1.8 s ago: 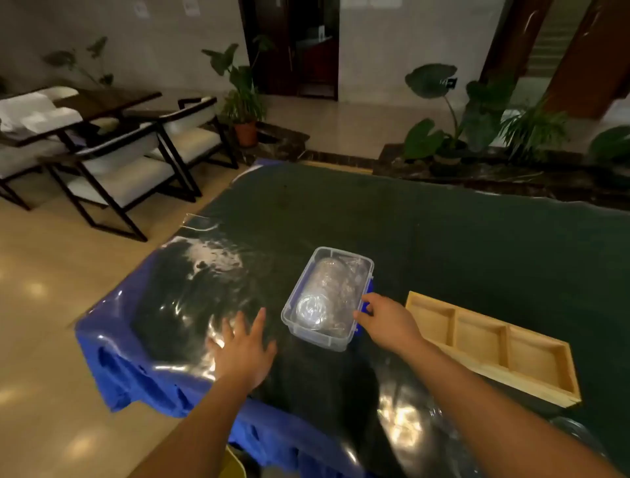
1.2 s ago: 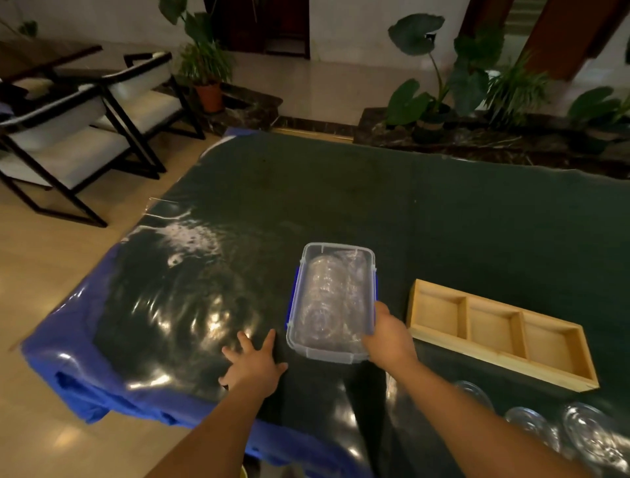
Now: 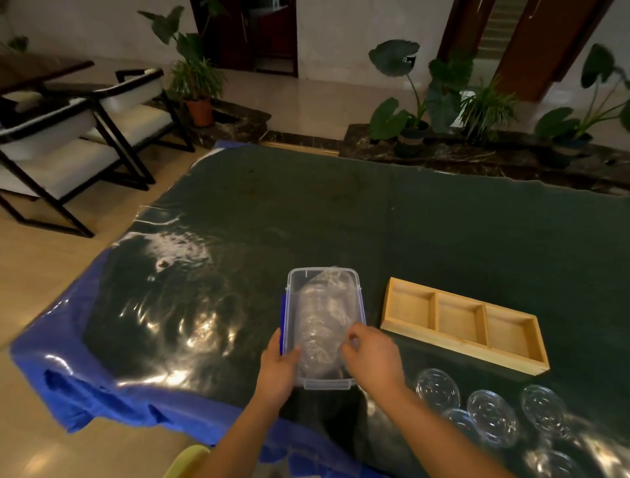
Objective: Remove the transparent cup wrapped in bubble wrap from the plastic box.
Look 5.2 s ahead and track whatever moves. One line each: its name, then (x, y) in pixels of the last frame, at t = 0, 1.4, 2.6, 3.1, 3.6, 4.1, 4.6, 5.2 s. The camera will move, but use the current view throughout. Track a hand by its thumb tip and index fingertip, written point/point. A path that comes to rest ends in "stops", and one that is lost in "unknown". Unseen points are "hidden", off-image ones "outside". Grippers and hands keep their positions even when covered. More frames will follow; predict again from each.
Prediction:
clear plastic bag: (326, 320) (331, 317) (345, 321) (353, 328) (339, 325) (343, 323) (356, 322) (393, 309)
left hand: (299, 348)/(293, 326) (274, 320)/(298, 317) (331, 297)/(331, 298) (314, 287)/(333, 286) (300, 278)/(308, 271) (308, 283)/(315, 279) (265, 301)/(276, 292) (315, 299)/(338, 307)
right hand: (347, 340)/(348, 344) (374, 273)/(369, 232) (393, 267)/(401, 278) (431, 243)/(429, 252) (383, 309)/(376, 304) (372, 251)/(379, 230) (363, 231)/(357, 239) (437, 203)/(432, 203)

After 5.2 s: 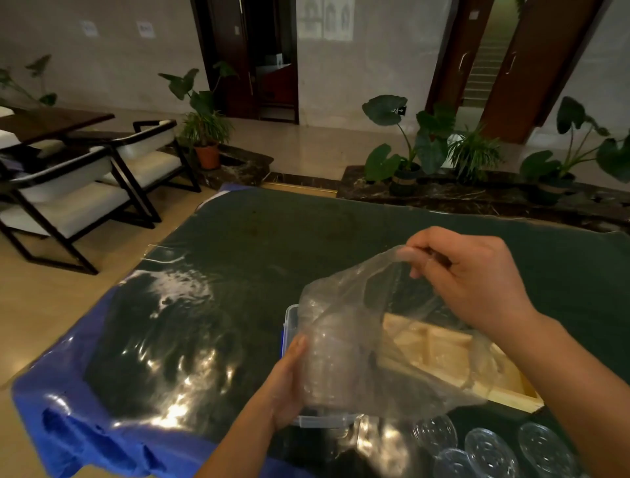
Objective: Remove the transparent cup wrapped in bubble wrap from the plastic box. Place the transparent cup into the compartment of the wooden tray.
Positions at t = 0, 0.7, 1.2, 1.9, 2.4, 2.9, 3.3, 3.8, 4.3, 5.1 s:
clear plastic bag: (379, 343) (401, 362) (417, 401) (419, 408) (413, 411) (400, 403) (377, 382) (318, 335) (313, 300) (325, 299)
stack of transparent cup lids: hidden hidden hidden hidden hidden (345, 353) (374, 360) (458, 299) (445, 317) (407, 331)
left hand: (309, 335)/(331, 342) (308, 346)/(320, 340) (324, 354)/(330, 335) (331, 361)/(338, 355) (328, 352)/(341, 360) (314, 354)/(327, 360) (289, 345)/(306, 345) (258, 342)/(280, 342) (250, 339)/(276, 335) (266, 333)/(287, 330)
right hand: (405, 250)/(404, 249) (399, 374)/(397, 371) (342, 359)/(331, 331) (330, 360)/(337, 316) (337, 362)/(338, 329) (345, 356)/(346, 330) (367, 360)/(364, 340) (458, 295)/(442, 286) (439, 310)/(444, 311) (403, 327)/(417, 317)

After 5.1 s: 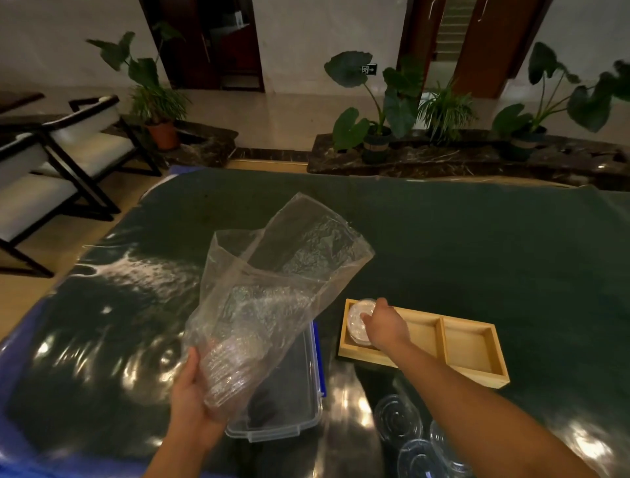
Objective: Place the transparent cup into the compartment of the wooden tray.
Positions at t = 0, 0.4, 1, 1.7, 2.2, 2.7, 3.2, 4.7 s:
left hand: (198, 346)/(228, 336) (205, 342)/(234, 336) (206, 344)/(237, 337) (205, 344)/(235, 338) (206, 344)/(237, 338) (205, 342)/(237, 336) (187, 355)/(219, 344) (195, 346)/(224, 337)
right hand: (364, 314)/(380, 301) (373, 317)/(380, 301) (377, 333)/(378, 316) (351, 338)/(349, 311) (349, 339)/(356, 297) (396, 284)/(393, 276) (354, 342)/(370, 310) (348, 339)/(361, 302)

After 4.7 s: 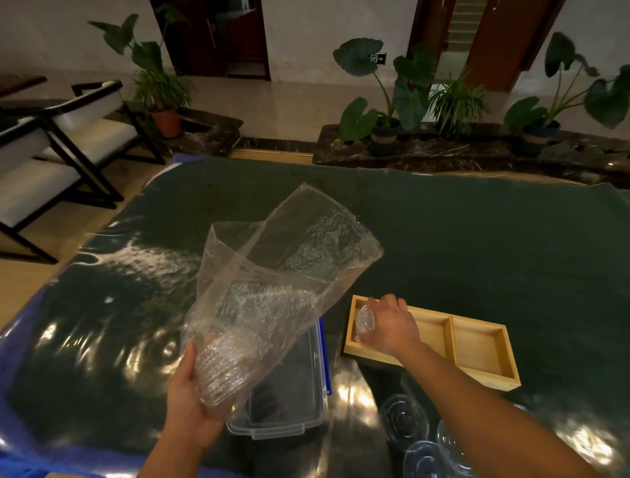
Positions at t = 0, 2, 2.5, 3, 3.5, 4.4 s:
clear plastic bag: (273, 288) (377, 392) (357, 373) (298, 325) (318, 301) (315, 277)
stack of transparent cup lids: hidden hidden (269, 359) (373, 286) (487, 285) (425, 328)
stack of transparent cup lids: hidden hidden hidden hidden (257, 360) (268, 348)
left hand: (198, 341)/(228, 332) (251, 340)/(282, 355) (240, 337)/(271, 351) (222, 337)/(252, 338) (235, 326)/(264, 330) (242, 314)/(266, 315)

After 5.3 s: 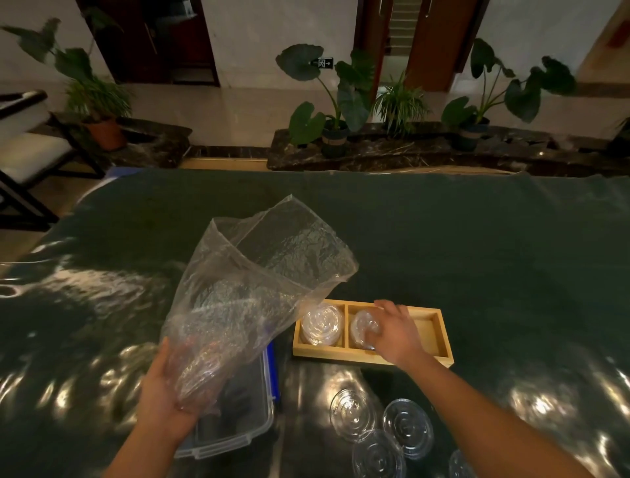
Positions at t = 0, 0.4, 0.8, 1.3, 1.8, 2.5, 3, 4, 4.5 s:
clear plastic bag: (252, 293) (253, 291) (262, 297) (318, 332) (333, 363) (288, 342) (262, 331) (284, 323) (280, 325)
stack of transparent cup lids: (202, 370) (198, 369) (206, 364) (219, 386) (219, 409) (305, 335) (428, 293) (415, 331) (415, 333)
left hand: (173, 334)/(205, 333) (173, 334)/(203, 332) (174, 334)/(204, 332) (194, 336)/(221, 340) (204, 349)/(235, 359) (187, 356)/(202, 356) (186, 354)/(202, 352) (216, 348)/(218, 347) (208, 348)/(214, 354)
right hand: (365, 331)/(366, 308) (373, 298)/(371, 285) (350, 268)/(345, 267) (259, 387)/(232, 342) (220, 412)/(212, 373) (312, 333)/(313, 308) (433, 296)/(437, 282) (418, 329)/(426, 314) (422, 334)/(429, 318)

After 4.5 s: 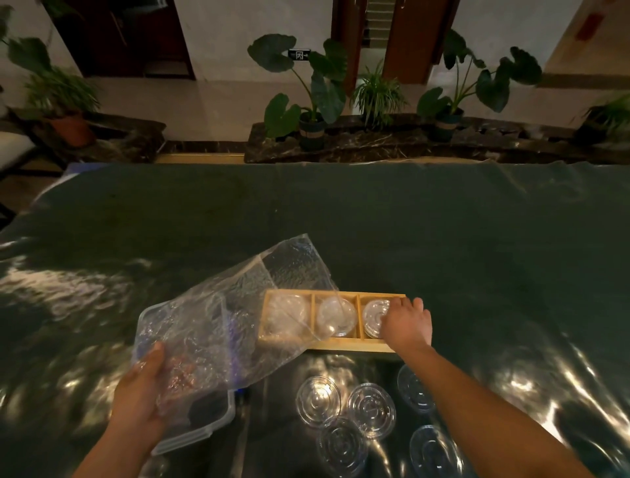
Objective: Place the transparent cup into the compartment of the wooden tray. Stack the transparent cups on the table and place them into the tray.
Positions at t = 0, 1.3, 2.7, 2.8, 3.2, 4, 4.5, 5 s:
clear plastic bag: (246, 317) (148, 337) (62, 369) stops
single transparent cup lid: (319, 400) (319, 400) (319, 400) (319, 400) (319, 400) (321, 400) (294, 404) (279, 423)
single transparent cup lid: (434, 452) hidden hidden hidden hidden (430, 453) (443, 446) (339, 447)
left hand: (163, 343)/(173, 348) (19, 412)/(27, 414) (55, 426)/(26, 404) (104, 412)/(85, 385) (267, 412)/(268, 382) (318, 415)/(323, 371) (293, 405)/(294, 398) (280, 426)/(281, 409)
right hand: (387, 319)/(395, 304) (243, 288)/(234, 280) (188, 349)/(189, 338) (214, 346)/(209, 336) (349, 386)/(346, 378) (410, 477)/(427, 427) (461, 441)/(452, 434) (346, 455)/(356, 434)

